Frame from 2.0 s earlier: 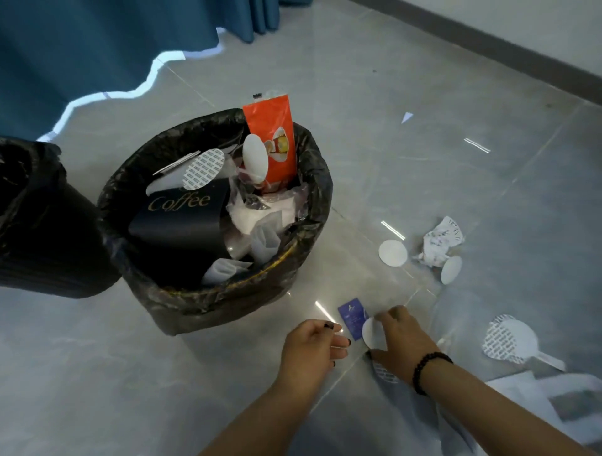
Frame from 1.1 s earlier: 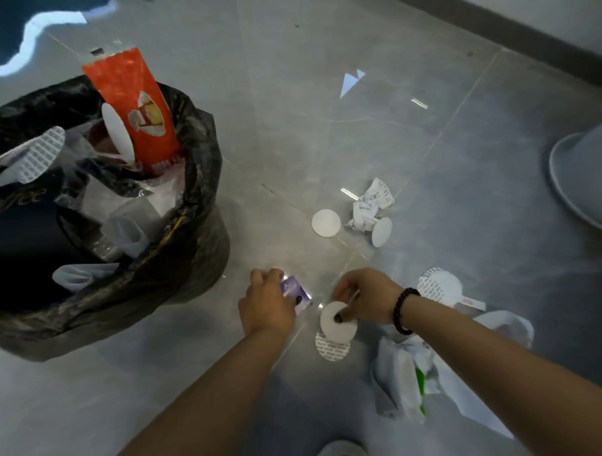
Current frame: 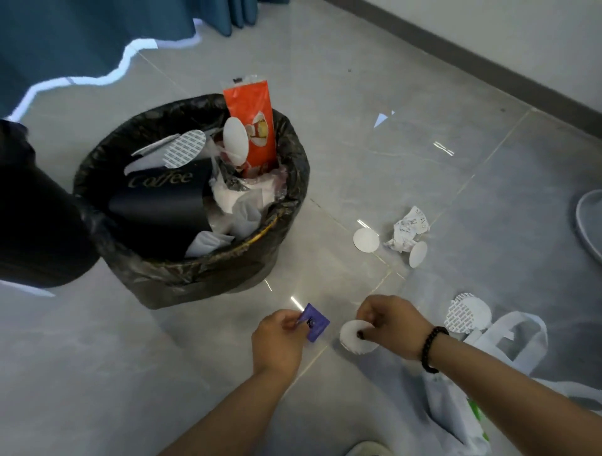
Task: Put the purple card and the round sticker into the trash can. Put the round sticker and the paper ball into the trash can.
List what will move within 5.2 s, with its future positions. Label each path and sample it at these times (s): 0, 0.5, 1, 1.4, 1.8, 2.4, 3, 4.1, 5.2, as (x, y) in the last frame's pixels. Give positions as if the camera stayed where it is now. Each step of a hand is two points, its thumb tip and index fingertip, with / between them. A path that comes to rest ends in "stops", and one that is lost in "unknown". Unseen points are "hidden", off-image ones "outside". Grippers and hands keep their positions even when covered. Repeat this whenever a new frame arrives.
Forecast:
purple card: (313, 322) (208, 336) (111, 212) (108, 225) hidden hidden hidden hidden hidden
pair of round white stickers: (358, 337) (282, 209) (198, 198) (155, 231) stops
crumpled paper ball: (407, 230) (407, 230) (407, 230) (407, 230) (407, 230) (415, 215) (384, 224) (371, 245) (311, 224)
round white sticker: (366, 240) (366, 240) (366, 240) (366, 240) (366, 240) (366, 240) (366, 240) (365, 247) (251, 224)
round sticker with printed back: (418, 254) (418, 254) (418, 254) (418, 254) (418, 254) hidden hidden hidden (310, 270)
left hand: (305, 324)/(307, 319) (206, 351)/(201, 305) (130, 221)/(131, 191) (101, 238)/(98, 212) (274, 261)/(288, 251) (328, 237)/(336, 237) (318, 264)/(329, 266) (299, 275)/(309, 275) (235, 243)/(247, 246)
right hand: (361, 332)/(362, 326) (284, 199)/(289, 180) (195, 187)/(200, 161) (167, 192)/(156, 154) (339, 228)/(333, 218) (385, 244)/(392, 218) (377, 245)/(387, 231) (368, 250)/(370, 232) (283, 238)/(284, 220)

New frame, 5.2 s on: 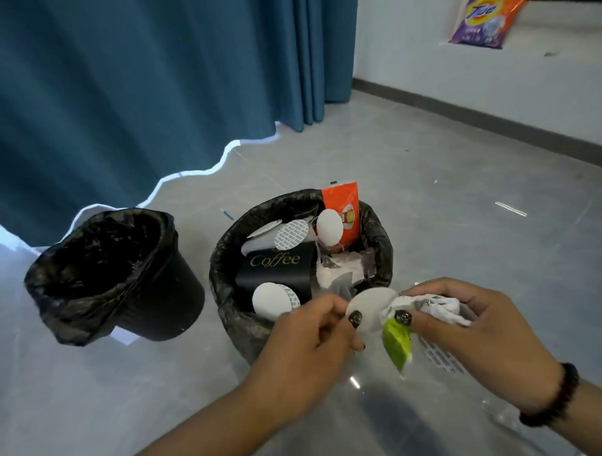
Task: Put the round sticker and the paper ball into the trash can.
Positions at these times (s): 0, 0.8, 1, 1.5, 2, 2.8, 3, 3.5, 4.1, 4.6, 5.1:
crumpled paper ball: (428, 312) (327, 262) (331, 265) (332, 289) (295, 276) (297, 294) (282, 279) (306, 292) (305, 265) (331, 316) (291, 313)
round sticker with printed back: (442, 354) (339, 301) (346, 306) (352, 333) (338, 344) (334, 300) (328, 299) (354, 306) (340, 323) (373, 353) (327, 320)
left hand: (350, 320)/(362, 324) (239, 251)/(238, 255) (293, 280)/(297, 250) (308, 310)/(308, 289) (266, 280)/(272, 253) (285, 316)/(290, 300) (269, 275)/(271, 267) (292, 305)/(302, 278) (283, 266)/(283, 260) (312, 317)/(309, 297) (282, 323)/(285, 304)
right hand: (402, 322)/(401, 306) (316, 264)/(318, 258) (318, 269)/(317, 262) (317, 284)/(310, 278) (303, 310)/(299, 293) (304, 298)/(294, 280) (301, 292)/(284, 277) (324, 289)/(320, 275) (312, 297)/(315, 286) (336, 347)/(325, 326) (306, 290)/(292, 296)

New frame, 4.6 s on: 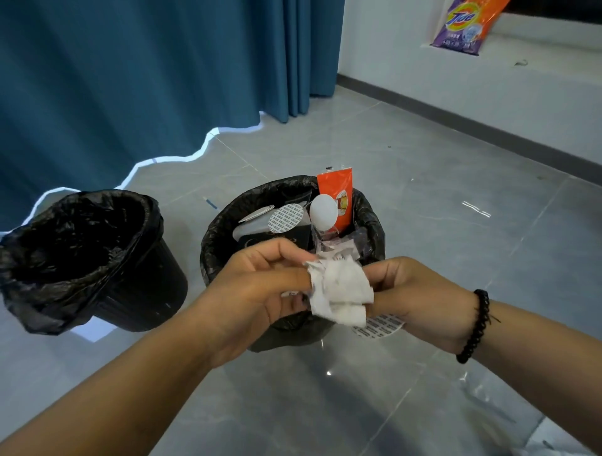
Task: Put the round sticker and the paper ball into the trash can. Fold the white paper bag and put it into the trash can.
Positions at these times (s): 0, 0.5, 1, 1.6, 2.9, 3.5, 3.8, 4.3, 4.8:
crumpled paper ball: (339, 291) (301, 290) (286, 284) (363, 210) (414, 214) stops
round sticker with printed back: (379, 325) (337, 297) (319, 293) (370, 232) (329, 260) (322, 253) (408, 237) stops
full trash can with black liner: (292, 260) (292, 260) (292, 260) (292, 260) (295, 254) (301, 250) (304, 248) (362, 245) (396, 252)
left hand: (323, 290)/(322, 269) (292, 296)/(295, 277) (270, 276)/(263, 262) (225, 269)/(212, 241) (237, 280)/(217, 245) (247, 278)/(223, 245) (255, 274)/(228, 249) (332, 281)/(312, 276) (449, 371)/(427, 369)
right hand: (342, 321)/(328, 303) (310, 268)/(295, 274) (278, 273)/(273, 257) (353, 213)/(363, 191) (345, 241)/(325, 202) (329, 228)/(314, 204) (353, 229)/(337, 200) (450, 296)/(445, 275) (513, 426)/(515, 391)

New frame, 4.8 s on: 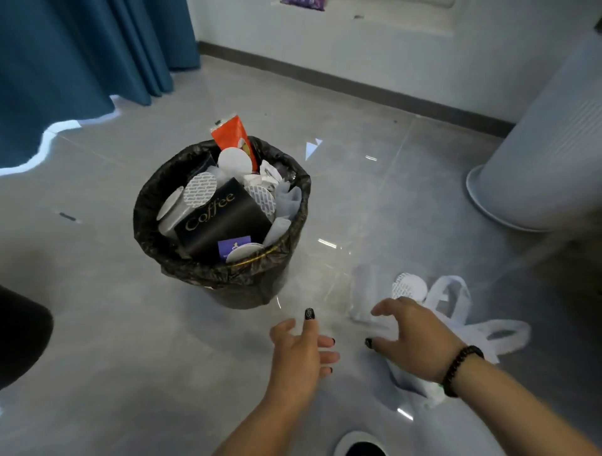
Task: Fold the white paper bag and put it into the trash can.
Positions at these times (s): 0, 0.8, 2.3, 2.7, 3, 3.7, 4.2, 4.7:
white paper bag with handles: (456, 338) (317, 317) (281, 349) (294, 351) (299, 346) (273, 330) (278, 330) (265, 310)
left hand: (311, 312)/(301, 317) (332, 362)/(294, 291) (225, 291)/(260, 297) (278, 329)/(289, 302) (292, 335)/(288, 291) (257, 303)/(290, 322) (277, 351)/(270, 298) (248, 313)/(261, 280)
right hand: (365, 338)/(368, 309) (335, 314)/(338, 269) (296, 317)/(288, 294) (310, 350)/(303, 284) (316, 330)/(308, 287) (299, 322)/(281, 309) (303, 332)/(288, 286) (280, 331)/(267, 298)

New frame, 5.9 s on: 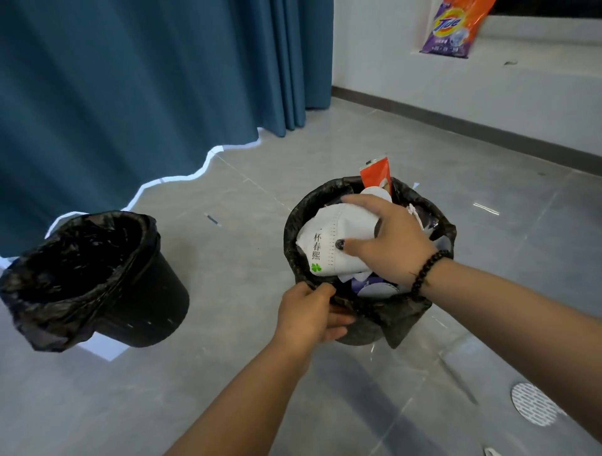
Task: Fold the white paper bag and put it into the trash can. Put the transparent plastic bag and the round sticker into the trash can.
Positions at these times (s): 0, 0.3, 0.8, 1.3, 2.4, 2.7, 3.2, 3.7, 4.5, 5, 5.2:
white paper bag with handles: (336, 240) (332, 282) (353, 301) (368, 287) stops
full trash can with black liner: (369, 256) (377, 263) (415, 285) (401, 274) (415, 263) stops
transparent plastic bag: (473, 367) (473, 367) (473, 367) (473, 367) (473, 367) (483, 353) (473, 368) (469, 378) (523, 428) (523, 442) (516, 417)
bunch of round white and printed stickers: (536, 403) (536, 403) (536, 403) (536, 403) (536, 403) outside (586, 379) outside outside (595, 452) (594, 421)
small green and white scrap: (491, 451) (491, 451) (491, 451) (491, 451) (491, 451) (491, 451) (491, 451) (491, 451) outside outside outside
left hand: (333, 285)/(338, 289) (348, 306)/(357, 309) (369, 323)/(379, 324) (367, 313)/(376, 312) (466, 380)/(470, 384) (494, 365)/(470, 333) (453, 386)/(467, 366) (467, 410)/(463, 396) outside outside outside/(515, 448)
right hand: (339, 239)/(337, 196) (344, 286)/(352, 286) (360, 312)/(337, 292) (465, 260)/(458, 248) (526, 433)/(533, 431) (559, 396)/(582, 372) (537, 400)/(554, 363) (593, 414)/outside (570, 430)/(593, 402) (562, 455)/(571, 416) (566, 420)/(582, 394)

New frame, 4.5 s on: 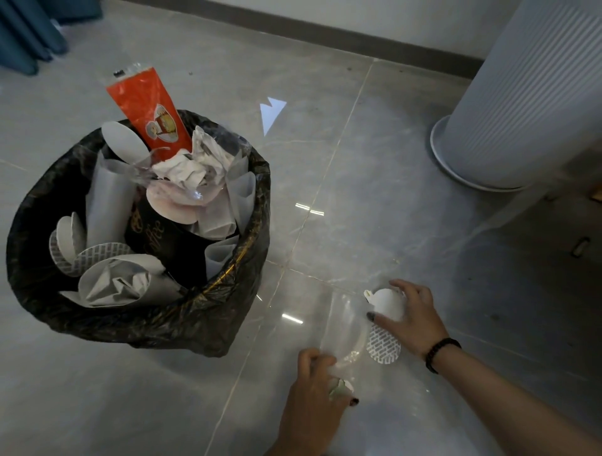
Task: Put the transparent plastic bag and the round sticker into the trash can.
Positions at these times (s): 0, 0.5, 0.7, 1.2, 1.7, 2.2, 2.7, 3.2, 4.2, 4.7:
transparent plastic bag: (344, 329) (343, 344) (330, 329) (311, 295) (81, 194) (98, 210) (107, 226) (111, 230) stops
bunch of round white and printed stickers: (386, 318) (381, 332) (376, 309) (388, 203) (189, 173) (191, 240) (197, 256) stops
small white paper strip with red mark: (345, 358) (345, 358) (345, 358) (345, 358) (345, 358) (345, 358) (345, 358) (345, 358) (337, 336) hidden
small green and white scrap: (340, 386) (335, 388) (331, 389) (316, 393) (90, 259) hidden hidden hidden hidden hidden
left hand: (354, 396)/(342, 365) (332, 390)/(339, 375) (325, 379)/(322, 366) (319, 388)/(289, 364) (76, 266)/(44, 250) (93, 290)/(105, 259) (95, 317)/(113, 286) (162, 317)/(174, 295) (160, 309)/(173, 289) (78, 369)/(88, 329)
right hand: (372, 316)/(386, 284) (369, 339)/(373, 303) (364, 313)/(373, 286) (351, 224)/(378, 176) (133, 200)/(122, 116) (141, 281)/(124, 218) (197, 277)/(174, 261) (360, 282)/(358, 269) (353, 329)/(360, 326) (215, 199)/(211, 175)

